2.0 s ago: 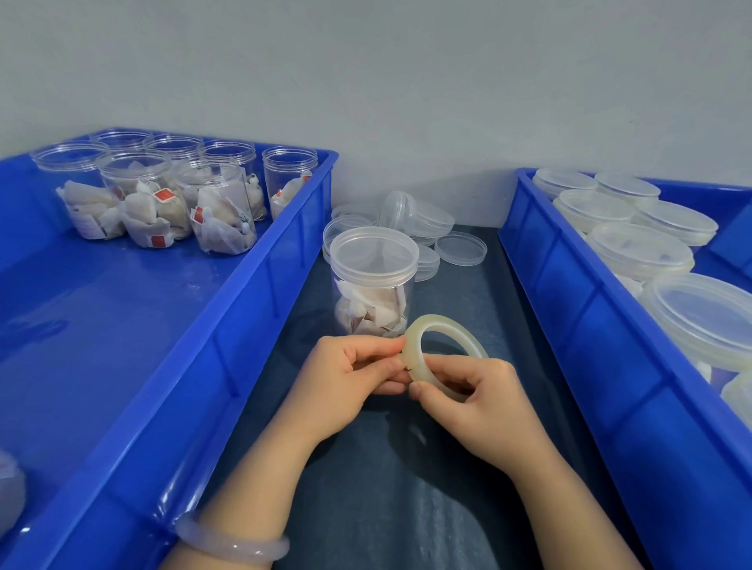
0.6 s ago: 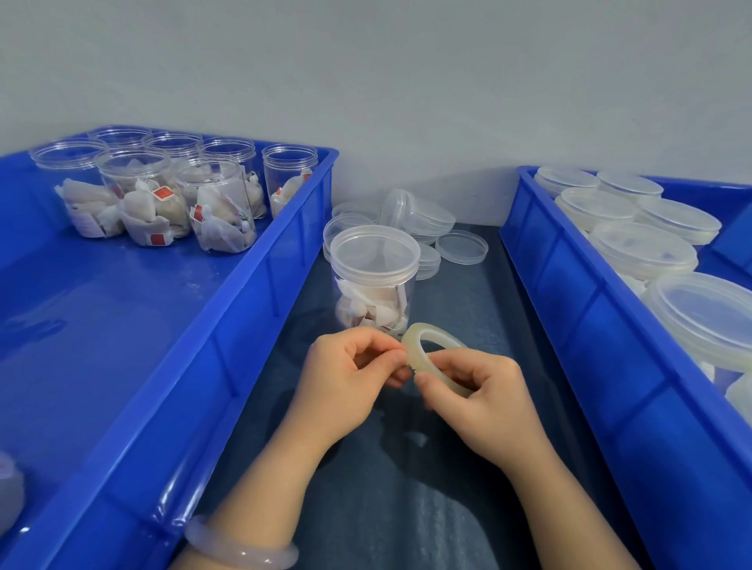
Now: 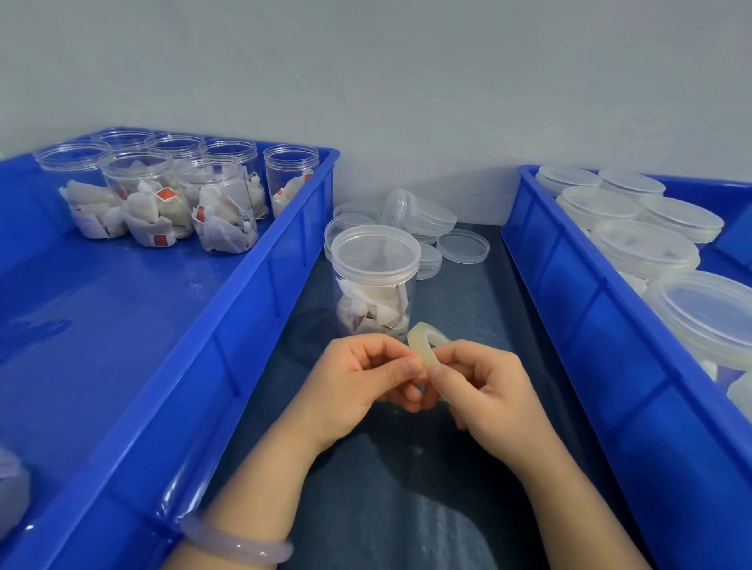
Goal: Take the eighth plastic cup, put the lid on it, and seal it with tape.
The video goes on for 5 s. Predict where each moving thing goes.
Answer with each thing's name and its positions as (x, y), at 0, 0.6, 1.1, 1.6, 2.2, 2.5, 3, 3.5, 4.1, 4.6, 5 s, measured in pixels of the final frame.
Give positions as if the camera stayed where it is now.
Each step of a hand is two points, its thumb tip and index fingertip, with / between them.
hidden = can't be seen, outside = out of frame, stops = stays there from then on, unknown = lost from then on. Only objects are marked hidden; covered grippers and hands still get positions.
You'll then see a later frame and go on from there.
roll of clear tape: (435, 355) (424, 352) (438, 352) (448, 358) (452, 348) (465, 342) (454, 368) (436, 383) (441, 340) (456, 286) (447, 270)
left hand: (423, 369)/(430, 377) (407, 359)/(411, 366) (421, 354)/(423, 323) (331, 288)/(343, 301) (399, 336)/(419, 340) (410, 337)/(423, 325) (398, 338)/(419, 332) (410, 329)/(419, 333) (407, 321)/(419, 325) (384, 307)/(369, 225) (420, 294)/(383, 246)
right hand: (419, 363)/(412, 376) (416, 358)/(407, 375) (431, 352)/(403, 367) (424, 380)/(409, 375) (417, 378)/(397, 347) (416, 380)/(404, 336) (413, 370)/(425, 374) (424, 324)/(407, 338) (403, 335)/(386, 329) (419, 293)/(428, 309) (411, 276)/(412, 284)

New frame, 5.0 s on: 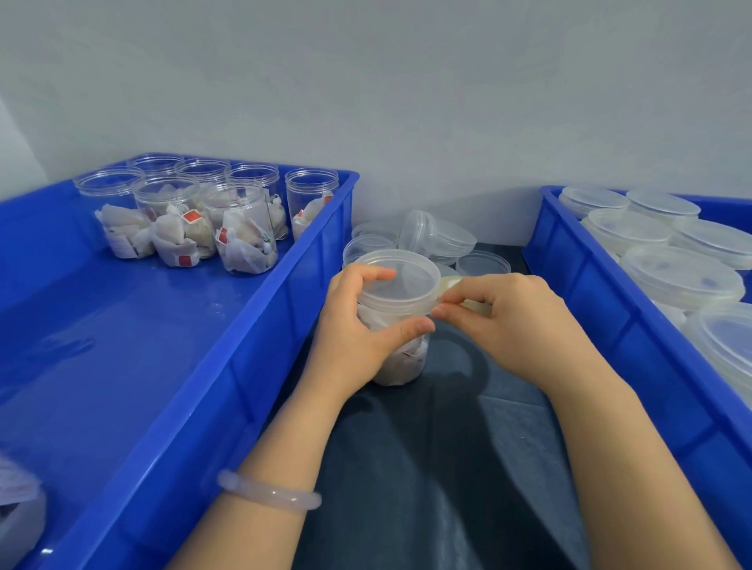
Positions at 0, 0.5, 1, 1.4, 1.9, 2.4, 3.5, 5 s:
lidded clear plastic cup of tea bags: (396, 317) (397, 320) (396, 324) (396, 329) (375, 342) (386, 368) (389, 375) (392, 376)
roll of clear tape: (468, 299) (471, 305) (475, 310) (474, 306) (458, 331) (467, 309) (477, 313) (486, 324)
left hand: (439, 323)/(401, 273) (440, 329)/(400, 279) (432, 323)/(396, 281) (445, 354)/(394, 285) (408, 330)/(364, 286) (405, 350)/(369, 300) (397, 354)/(371, 304) (400, 321)/(402, 308)
right hand: (430, 304)/(431, 311) (429, 315)/(432, 326) (446, 324)/(440, 315) (428, 331)/(435, 340) (428, 351)/(422, 320) (447, 311)/(451, 307) (434, 325)/(440, 305) (455, 316)/(453, 319)

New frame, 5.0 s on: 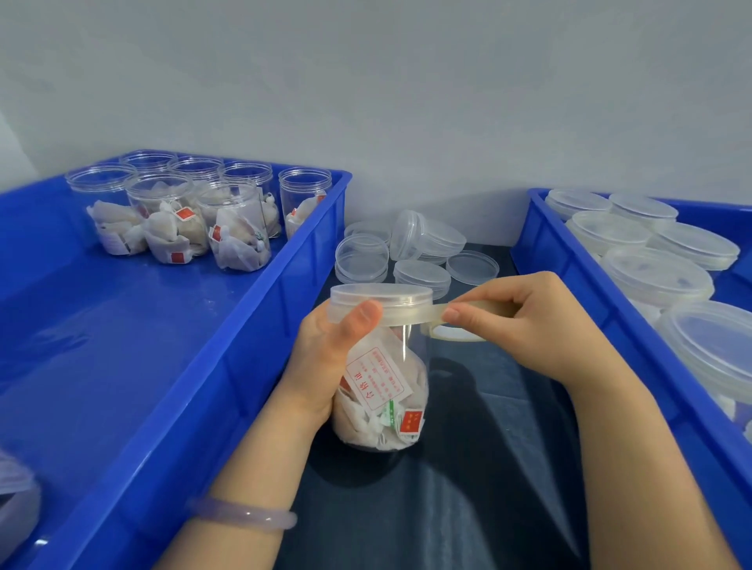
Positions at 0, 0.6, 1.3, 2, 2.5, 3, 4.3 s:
lidded clear plastic cup of tea bags: (381, 367) (390, 371) (393, 361) (385, 345) (372, 354) (387, 361) (372, 354)
roll of clear tape: (472, 319) (476, 330) (485, 324) (472, 315) (465, 305) (479, 306) (475, 310)
left hand: (389, 314)/(392, 304) (373, 313)/(394, 298) (359, 290)/(374, 288) (442, 312)/(368, 263) (394, 296)/(368, 290) (395, 307)/(388, 293) (381, 317)/(375, 295)
right hand: (442, 310)/(441, 314) (438, 323)/(420, 307) (447, 329)/(427, 301) (417, 308)/(437, 322) (449, 324)/(461, 318) (448, 307)/(473, 319) (451, 316)/(464, 313)

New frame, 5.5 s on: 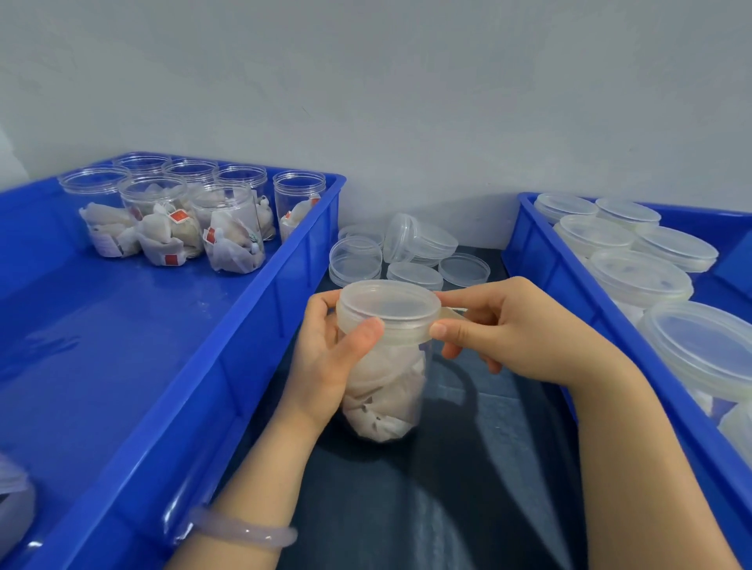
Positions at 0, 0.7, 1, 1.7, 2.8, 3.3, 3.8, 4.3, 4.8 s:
lidded clear plastic cup of tea bags: (385, 360) (365, 346) (361, 351) (372, 367) (371, 371) (373, 374) (384, 388) (367, 347) (361, 354)
roll of clear tape: (468, 320) (459, 326) (459, 320) (460, 313) (478, 318) (468, 312) (476, 340) (456, 328) (477, 339)
left hand: (385, 331)/(363, 301) (383, 320)/(345, 284) (373, 321)/(350, 287) (381, 331)/(369, 292) (368, 321)/(358, 285) (352, 323)/(367, 291) (359, 344)/(380, 295) (427, 348)/(326, 262) (386, 332)/(337, 273)
right hand: (425, 325)/(409, 305) (442, 323)/(446, 336) (443, 296)/(441, 318) (417, 313)/(422, 310) (434, 323)/(442, 330) (421, 312)/(421, 311) (434, 347)/(414, 308) (422, 345)/(393, 324) (456, 343)/(458, 346)

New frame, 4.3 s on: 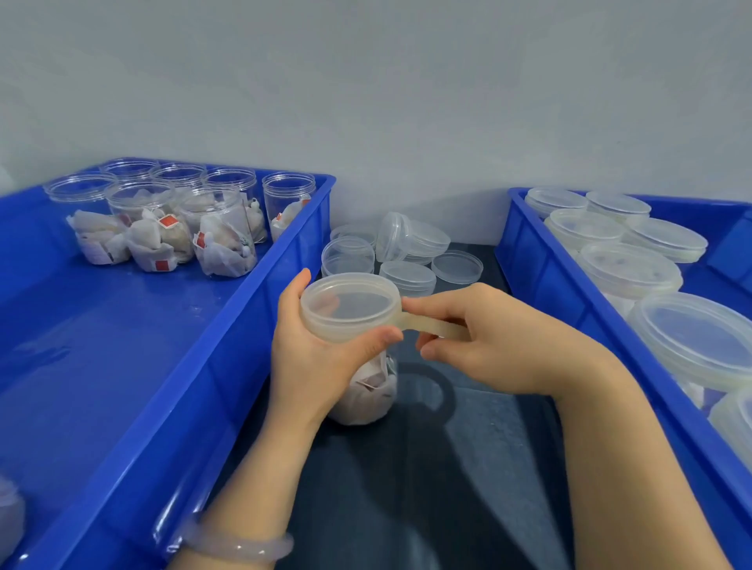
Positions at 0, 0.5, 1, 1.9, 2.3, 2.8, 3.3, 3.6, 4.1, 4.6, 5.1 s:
lidded clear plastic cup of tea bags: (357, 348) (350, 356) (355, 356) (361, 364) (365, 362) (374, 361) (379, 358) (380, 358) (382, 355) (380, 354) (384, 350)
roll of clear tape: (444, 327) (469, 336) (458, 357) stops
left hand: (416, 347)/(314, 264) (374, 332)/(326, 275) (378, 338)/(328, 275) (396, 373)/(352, 282) (389, 360)/(352, 287) (396, 373)/(362, 294) (372, 343)/(357, 294) (366, 345)/(361, 293) (324, 263)/(373, 279) (342, 279)/(374, 275) (352, 268)/(376, 275)
right hand: (412, 345)/(382, 325) (448, 341)/(451, 344) (371, 340)/(392, 332) (385, 379)/(379, 281) (410, 360)/(393, 288) (410, 372)/(386, 298) (416, 356)/(382, 296) (415, 355)/(385, 296) (443, 257)/(382, 276) (430, 258)/(381, 278) (415, 262)/(389, 289)

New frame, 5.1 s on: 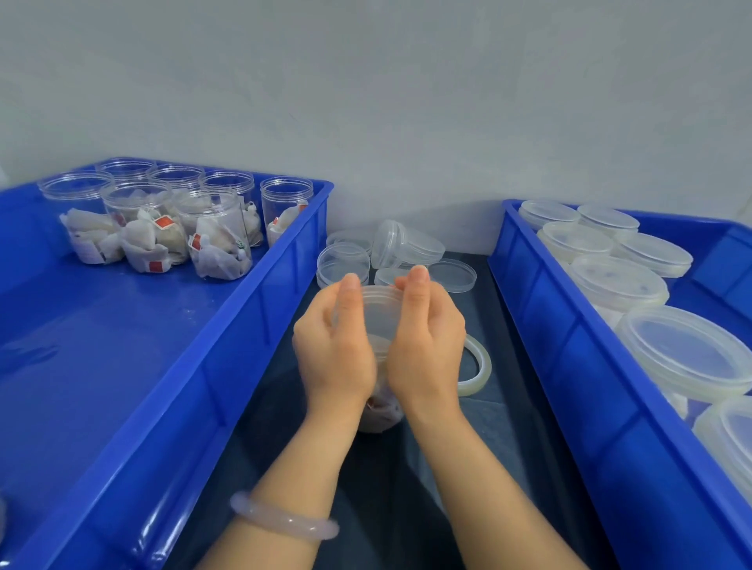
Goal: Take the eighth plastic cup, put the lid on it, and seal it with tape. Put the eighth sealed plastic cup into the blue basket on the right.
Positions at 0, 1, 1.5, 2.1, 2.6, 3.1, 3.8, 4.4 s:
lidded clear plastic cup of tea bags: (380, 356) (374, 364) (575, 185) (726, 289) (696, 311) hidden hidden hidden
open clear plastic cup of tea bags: (215, 235) (215, 235) (215, 235) (215, 235) (215, 235) (215, 235) (217, 230) (236, 197)
left hand: (350, 274)/(374, 281) (346, 285)/(372, 285) (530, 49)/(598, 34) (716, 236)/(699, 250) (689, 275)/(664, 278) (616, 229)/(625, 221) (216, 249)/(207, 222) (237, 167)/(229, 174)
right hand: (413, 270)/(386, 296) (400, 280)/(393, 282) (644, 45)/(621, 35) outside (744, 277)/(713, 270) (635, 221)/(612, 229) (222, 242)/(224, 230) (220, 208)/(242, 147)

